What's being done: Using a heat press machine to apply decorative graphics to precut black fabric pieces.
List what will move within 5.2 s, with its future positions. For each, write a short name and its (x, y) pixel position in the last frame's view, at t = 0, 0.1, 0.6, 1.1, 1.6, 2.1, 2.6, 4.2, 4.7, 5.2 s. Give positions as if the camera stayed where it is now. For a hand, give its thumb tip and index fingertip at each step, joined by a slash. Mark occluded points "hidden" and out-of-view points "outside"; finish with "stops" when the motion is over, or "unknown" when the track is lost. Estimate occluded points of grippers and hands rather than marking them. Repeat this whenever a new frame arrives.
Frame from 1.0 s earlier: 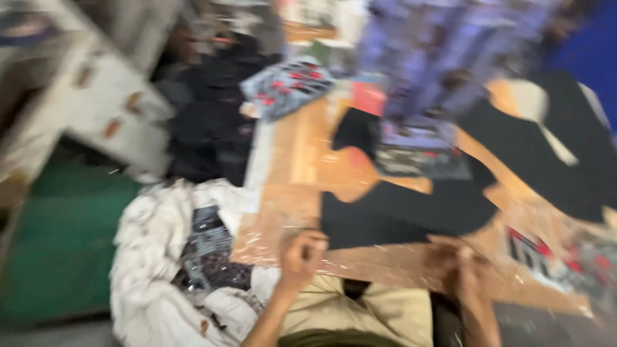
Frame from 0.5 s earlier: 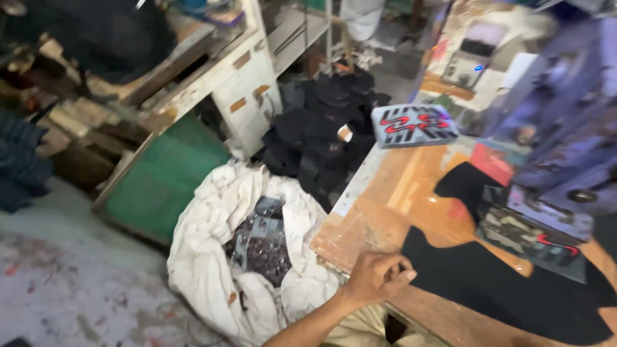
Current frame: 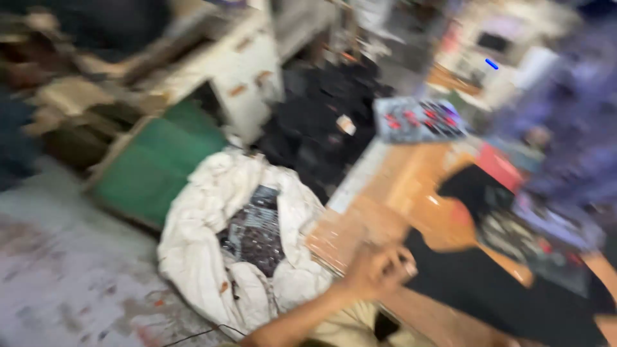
black precut fabric piece: (506, 289) (506, 289) (478, 289) (468, 271) (416, 318) (424, 327) (437, 301) hidden hidden hidden
clear graphic transfer sheet: (535, 246) (535, 246) (535, 246) (465, 211) (420, 264) (430, 268) outside hidden hidden hidden
left hand: (414, 269)/(403, 266) (422, 251)/(412, 240) (482, 196)/(494, 186) (455, 203)/(456, 188) (405, 245)/(411, 238) (402, 241)/(404, 228) (412, 261)/(419, 236) (430, 277)/(434, 259) (431, 279)/(432, 262) (402, 247)/(408, 241)

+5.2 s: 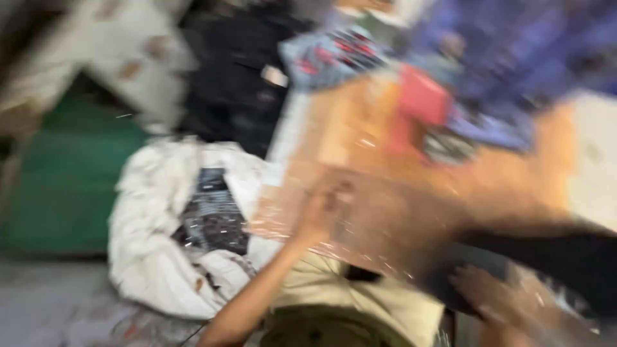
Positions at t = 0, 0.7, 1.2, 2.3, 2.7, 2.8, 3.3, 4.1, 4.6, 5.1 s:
black precut fabric piece: (521, 262) (416, 223) (442, 184) (445, 194) (438, 194) (436, 196) (426, 194) stops
clear graphic transfer sheet: (574, 276) (574, 276) (574, 276) (574, 276) (574, 276) (575, 281) (519, 205) (448, 152) (444, 153) (450, 150)
left hand: (340, 196)/(346, 186) (353, 217)/(350, 173) (378, 172)/(373, 132) (377, 160)/(376, 132) (386, 167)/(382, 131) (400, 178)/(393, 134) (407, 188)/(402, 149) (408, 185)/(407, 156) stops
right hand: (453, 331)/(427, 305) (393, 268)/(418, 232) (422, 208)/(442, 179) (435, 215)/(456, 190) (567, 279)/outside (597, 304)/outside (554, 230)/(560, 221) (486, 161)/(494, 146) (488, 161)/(495, 144) (490, 163)/(500, 148)

